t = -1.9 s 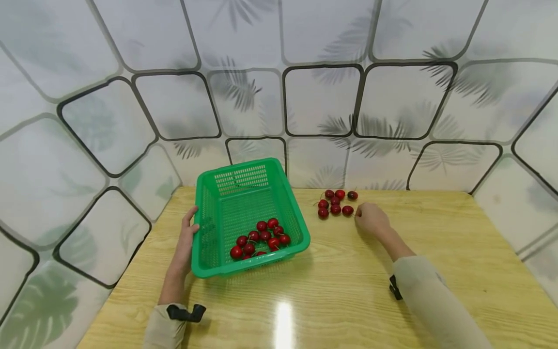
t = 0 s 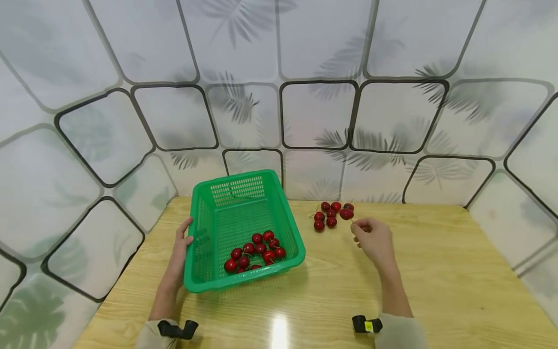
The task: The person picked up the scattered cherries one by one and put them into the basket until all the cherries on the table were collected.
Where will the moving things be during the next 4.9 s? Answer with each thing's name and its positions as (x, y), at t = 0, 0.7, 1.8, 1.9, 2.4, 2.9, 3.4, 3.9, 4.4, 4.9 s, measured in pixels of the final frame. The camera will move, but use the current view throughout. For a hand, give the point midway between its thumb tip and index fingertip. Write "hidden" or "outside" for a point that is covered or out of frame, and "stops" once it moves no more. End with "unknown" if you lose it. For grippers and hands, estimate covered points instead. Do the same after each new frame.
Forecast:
dark red cherry: (347, 213) (267, 232) (253, 265) (253, 265) (252, 266) (246, 268) stops
right hand: (350, 226) (280, 241) (266, 262) (267, 261) (267, 259) (267, 258) (260, 253) (259, 246) (284, 226) (321, 221)

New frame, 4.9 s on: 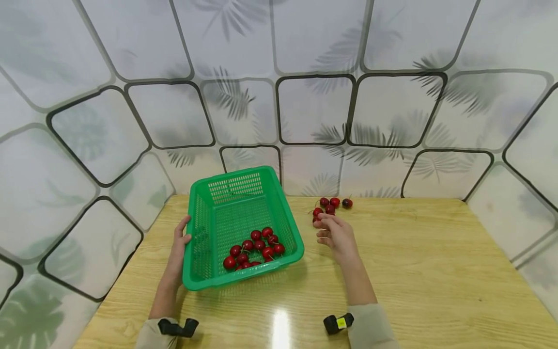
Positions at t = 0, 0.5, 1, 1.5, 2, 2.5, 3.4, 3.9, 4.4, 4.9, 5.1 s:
dark red cherry: (329, 218) (329, 218) (329, 218) (329, 218) hidden hidden (331, 226) (322, 216) (290, 202) (247, 237) (245, 240)
right hand: (319, 217) (326, 219) (328, 226) (326, 222) (331, 228) (327, 231) (335, 220) (327, 206) (299, 199) (252, 225) (252, 230)

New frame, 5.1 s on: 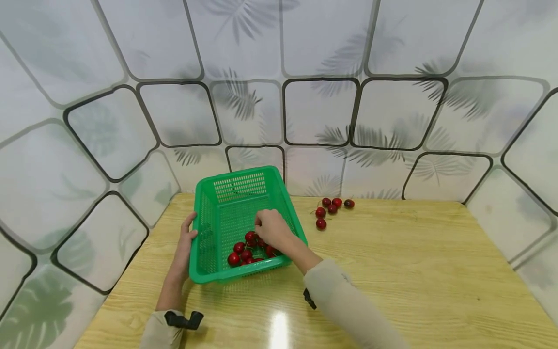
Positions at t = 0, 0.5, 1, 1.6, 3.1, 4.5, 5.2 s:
right hand: (257, 228) (261, 237) (261, 243) (261, 238) (301, 197) (331, 220) (334, 224)

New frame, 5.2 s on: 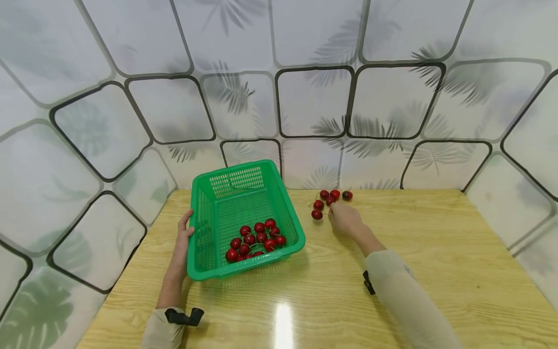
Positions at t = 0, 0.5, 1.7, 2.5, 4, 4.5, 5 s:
dark red cherry: (316, 214) (299, 197) (237, 233) (235, 231) (229, 222) stops
right hand: (332, 218) (310, 202) (250, 235) (251, 240) (256, 210) (303, 199) (311, 214)

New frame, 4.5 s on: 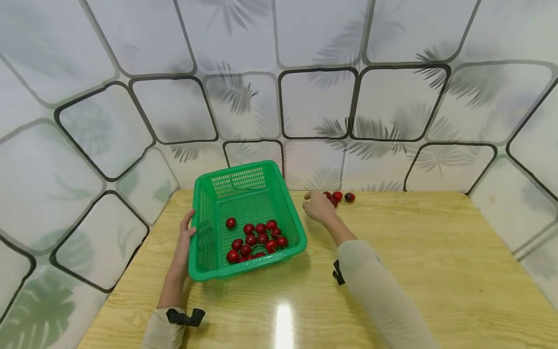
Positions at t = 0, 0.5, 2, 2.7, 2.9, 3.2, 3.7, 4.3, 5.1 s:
red cherry: hidden hidden hidden hidden hidden (320, 191) (281, 197) (256, 235) (256, 244)
right hand: (305, 200) (313, 215) (321, 217) (327, 211) (326, 209) (316, 201) (285, 205) (263, 235) (264, 248)

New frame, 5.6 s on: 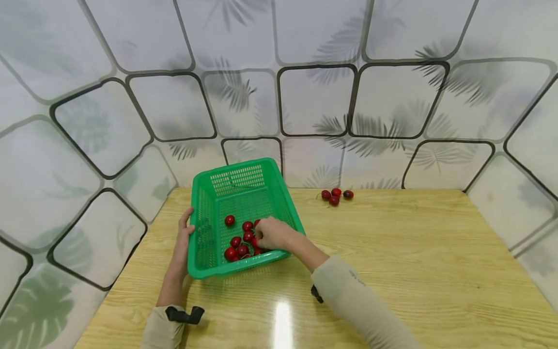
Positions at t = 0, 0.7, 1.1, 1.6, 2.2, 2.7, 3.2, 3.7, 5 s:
right hand: (261, 243) (256, 239) (255, 236) (252, 230) (279, 197) (322, 212) (320, 210) (325, 213) (332, 209)

